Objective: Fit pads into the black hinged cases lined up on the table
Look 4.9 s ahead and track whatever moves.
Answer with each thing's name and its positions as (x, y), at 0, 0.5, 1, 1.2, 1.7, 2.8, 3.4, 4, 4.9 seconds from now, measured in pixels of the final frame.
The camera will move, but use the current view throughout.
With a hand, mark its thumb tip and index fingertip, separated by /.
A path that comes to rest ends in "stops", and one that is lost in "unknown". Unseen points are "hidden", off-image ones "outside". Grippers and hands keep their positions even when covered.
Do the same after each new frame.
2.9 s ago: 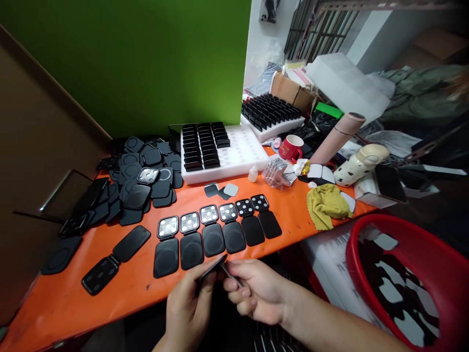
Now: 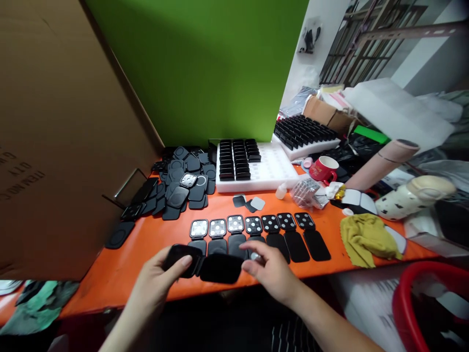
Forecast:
black hinged case: (203, 265) (221, 268) (226, 266) (231, 266) (231, 265) (238, 260) (242, 264) (244, 277) (240, 281)
slim metal hand tool: (254, 256) (251, 257) (248, 268) (248, 271) (254, 266) (243, 273) (245, 278) hidden hidden
left hand: (189, 256)/(187, 254) (227, 266)/(229, 255) (233, 276)/(232, 253) (236, 277)/(237, 256) (237, 276)/(236, 252) (246, 275)/(240, 247) (251, 288)/(248, 257) (243, 290)/(242, 255) (239, 290)/(245, 266)
right hand: (244, 262)/(243, 254) (253, 254)/(243, 258) (246, 270)/(234, 258) (245, 275)/(238, 268) (246, 266)/(242, 262) (237, 278)/(242, 280) (240, 279)/(242, 284) (249, 266)/(250, 275) (252, 264)/(251, 284)

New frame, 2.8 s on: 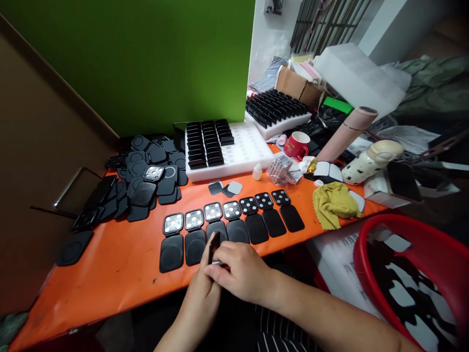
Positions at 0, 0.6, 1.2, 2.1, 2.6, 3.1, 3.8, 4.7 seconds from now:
black hinged case: (214, 250) (219, 253) (221, 265) (214, 272) (214, 292) (195, 274) (187, 273) (144, 251)
slim metal hand tool: (218, 263) (220, 267) hidden hidden hidden (220, 288) (227, 259) (238, 256)
left hand: (222, 263)/(215, 236) (228, 274)/(225, 244) (223, 276)/(219, 244) (214, 280)/(219, 255) (210, 302)/(218, 275) (199, 277)/(199, 261) (189, 273)/(189, 259) (146, 225)/(144, 216)
right hand: (211, 269)/(218, 269) (214, 270)/(217, 274) (223, 254)/(226, 263) (224, 253)/(225, 272) (219, 268)/(226, 282) (217, 268)/(211, 291) (224, 248)/(223, 265) (239, 241)/(232, 255)

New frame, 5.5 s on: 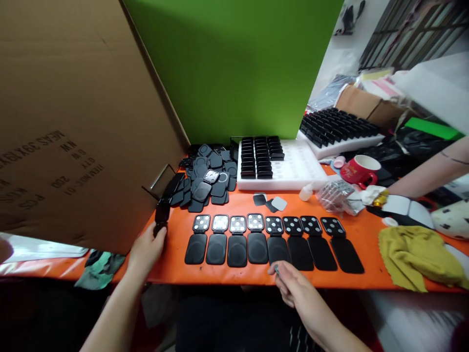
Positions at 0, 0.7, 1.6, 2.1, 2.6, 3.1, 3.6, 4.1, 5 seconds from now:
black hinged case: (161, 219) (258, 260) (258, 254) (260, 265) (263, 267) (261, 263) (256, 269) (257, 271) (250, 270)
slim metal hand tool: (278, 272) hidden (260, 264) (265, 263) (269, 262) (268, 263) (267, 264) (265, 265) (261, 275)
left hand: (170, 228)/(169, 221) (257, 280)/(253, 249) (263, 283)/(259, 253) (265, 285)/(256, 252) (263, 288)/(261, 255) (262, 274)/(261, 257) (258, 276)/(260, 257) (257, 280)/(261, 260) (253, 273)/(255, 264)
right hand: (280, 264)/(269, 275) (265, 257)/(265, 264) (254, 268)/(260, 277) (270, 257)/(266, 265) (267, 266)/(268, 271) (267, 264)/(265, 275) (272, 260)/(269, 273) (270, 265)/(267, 280) (265, 271)/(257, 284)

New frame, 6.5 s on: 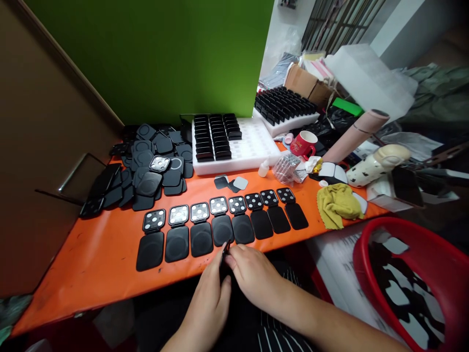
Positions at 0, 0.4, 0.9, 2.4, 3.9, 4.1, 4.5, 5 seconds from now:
black hinged case: (225, 257) (228, 259) (218, 259) (226, 273) (301, 222) (312, 202) (302, 201) (305, 204)
slim metal hand tool: (236, 258) (232, 263) hidden (237, 274) hidden (300, 245) stops
left hand: (229, 274)/(225, 246) (231, 273)/(230, 246) (223, 263)/(221, 242) (226, 281)/(232, 262) (291, 234)/(289, 216) (303, 249)/(307, 223) (305, 248)/(303, 221) (305, 246)/(301, 226)
right hand: (229, 256)/(228, 264) (219, 275)/(227, 274) (227, 256)/(224, 265) (233, 263)/(233, 274) (310, 217)/(301, 211) (319, 198)/(314, 192) (308, 200)/(306, 195) (271, 161)/(258, 164)

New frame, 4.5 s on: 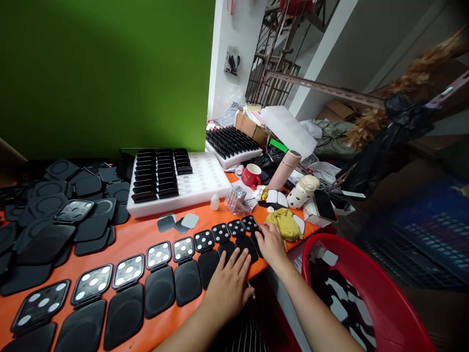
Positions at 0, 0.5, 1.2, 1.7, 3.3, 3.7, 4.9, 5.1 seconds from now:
black hinged case: (254, 233) (237, 238) stops
small white glue bottle: (215, 202) (214, 202) (266, 214) (263, 214) hidden hidden (251, 219) (249, 219)
right hand: (257, 232)/(255, 226) (221, 195)/(208, 200) (263, 205)/(263, 210) (262, 206)/(259, 210) unknown

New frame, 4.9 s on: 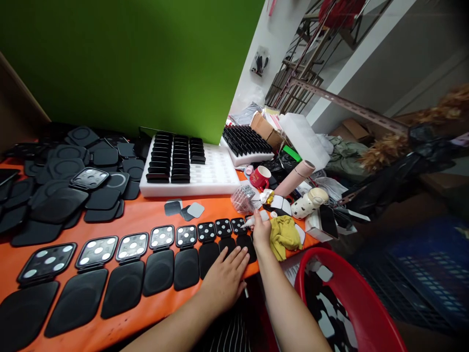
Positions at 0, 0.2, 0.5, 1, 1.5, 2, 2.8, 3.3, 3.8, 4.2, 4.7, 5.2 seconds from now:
small white glue bottle: (255, 220) (254, 219) (256, 219) (254, 216) (239, 218) (240, 212) (224, 218) (222, 214) (201, 221) (200, 217) (181, 220) (176, 216)
right hand: (258, 211)/(252, 217) (255, 211)/(249, 218) (257, 209)/(251, 215) (256, 207)/(250, 212) (236, 212)/(234, 217) (237, 205)/(235, 211) (220, 212)/(220, 221) (219, 206)/(219, 216) (196, 215)/(197, 223) (196, 211)/(195, 220) (173, 216)/(173, 224) (169, 210)/(170, 218)

